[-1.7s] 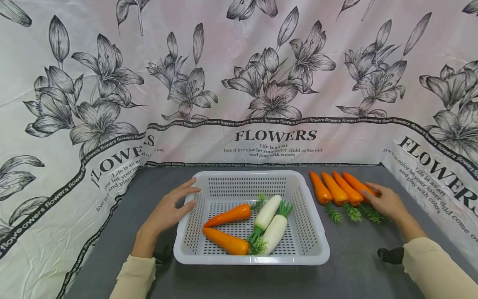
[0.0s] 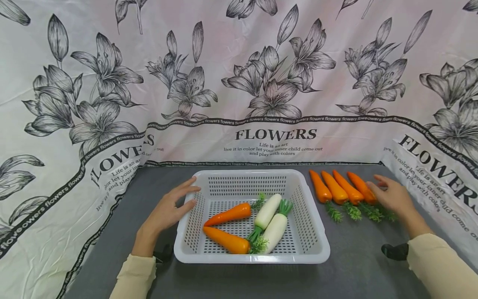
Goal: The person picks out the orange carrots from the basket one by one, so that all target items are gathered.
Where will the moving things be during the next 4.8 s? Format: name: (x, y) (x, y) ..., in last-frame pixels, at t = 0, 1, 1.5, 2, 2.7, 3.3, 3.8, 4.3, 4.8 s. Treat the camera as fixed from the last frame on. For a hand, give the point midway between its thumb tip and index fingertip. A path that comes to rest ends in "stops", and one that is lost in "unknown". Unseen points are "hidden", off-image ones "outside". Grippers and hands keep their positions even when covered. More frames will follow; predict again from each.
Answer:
orange carrot: (231, 214) (231, 214) (231, 214) (231, 214) (231, 214) (231, 214) (230, 215) (228, 210) (232, 193)
right hand: (372, 178) (301, 149) (272, 156) (253, 174) (242, 198) (240, 208) (240, 211) (239, 207) (244, 191)

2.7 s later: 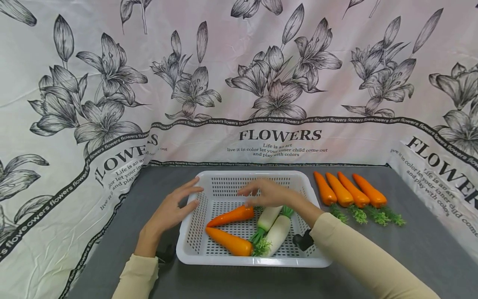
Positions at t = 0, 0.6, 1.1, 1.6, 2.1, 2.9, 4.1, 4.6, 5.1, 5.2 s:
orange carrot: (234, 216) (234, 216) (233, 216) (231, 211) (235, 194) (284, 163) (362, 170) (383, 184) (379, 188) (378, 188)
right hand: (245, 199) (243, 209) (243, 212) (242, 208) (248, 193) (295, 164) (368, 172) (389, 184) unknown

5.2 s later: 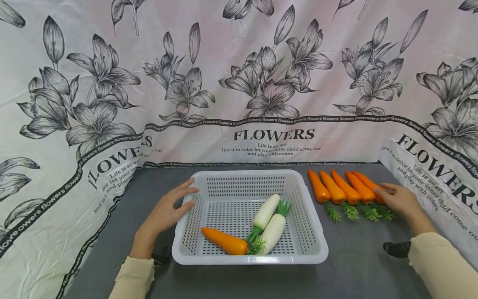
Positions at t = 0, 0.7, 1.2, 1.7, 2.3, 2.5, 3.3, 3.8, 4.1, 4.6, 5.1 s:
light orange carrot: (227, 242) (227, 242) (227, 242) (227, 242) (227, 242) (227, 242) (226, 241) (221, 234) (221, 230) (224, 223) (238, 207)
right hand: (382, 186) (341, 159) (287, 163) (251, 191) (240, 223) (237, 232) (232, 239) (230, 237) (231, 235) (232, 223) (248, 207)

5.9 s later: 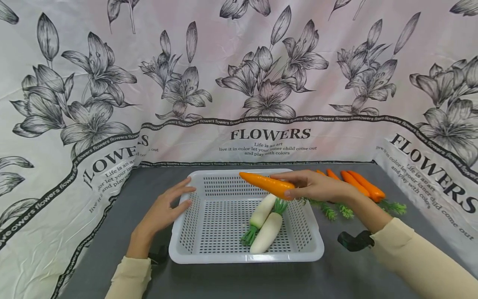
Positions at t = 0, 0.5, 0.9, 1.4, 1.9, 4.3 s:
light orange carrot: (270, 184) (299, 179) (324, 173) (351, 168) (374, 172) (379, 182)
right hand: (280, 185) (309, 180) (332, 175) (358, 171) (378, 174) (392, 186)

